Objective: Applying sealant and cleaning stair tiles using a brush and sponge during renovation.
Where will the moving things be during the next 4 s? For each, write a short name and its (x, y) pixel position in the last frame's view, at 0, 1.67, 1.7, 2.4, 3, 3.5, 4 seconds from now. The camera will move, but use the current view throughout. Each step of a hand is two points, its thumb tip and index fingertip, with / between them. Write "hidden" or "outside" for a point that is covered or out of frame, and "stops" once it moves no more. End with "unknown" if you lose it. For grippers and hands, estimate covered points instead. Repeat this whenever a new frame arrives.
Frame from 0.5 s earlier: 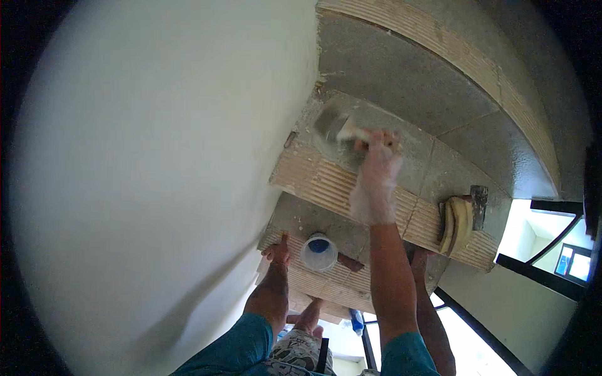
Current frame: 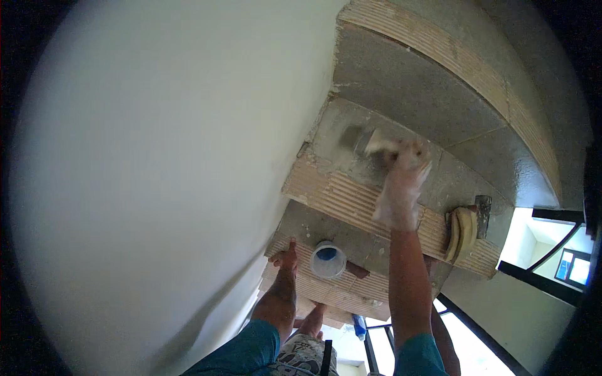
paintbrush with pale handle: (378, 143) (369, 163) (377, 150) (335, 185) (348, 200) (350, 156) (400, 164)
left hand: (292, 240)/(268, 264) (299, 237)/(274, 260) (299, 237)/(274, 260) (308, 258)/(278, 254) (317, 237)/(283, 252) (308, 240)/(272, 255) (302, 241)/(268, 255)
right hand: (401, 138)/(392, 140) (388, 163)/(388, 161) (399, 154)/(400, 152) (353, 186)/(355, 180) (376, 202)/(376, 201) (364, 161)/(371, 155) (415, 200)/(424, 177)

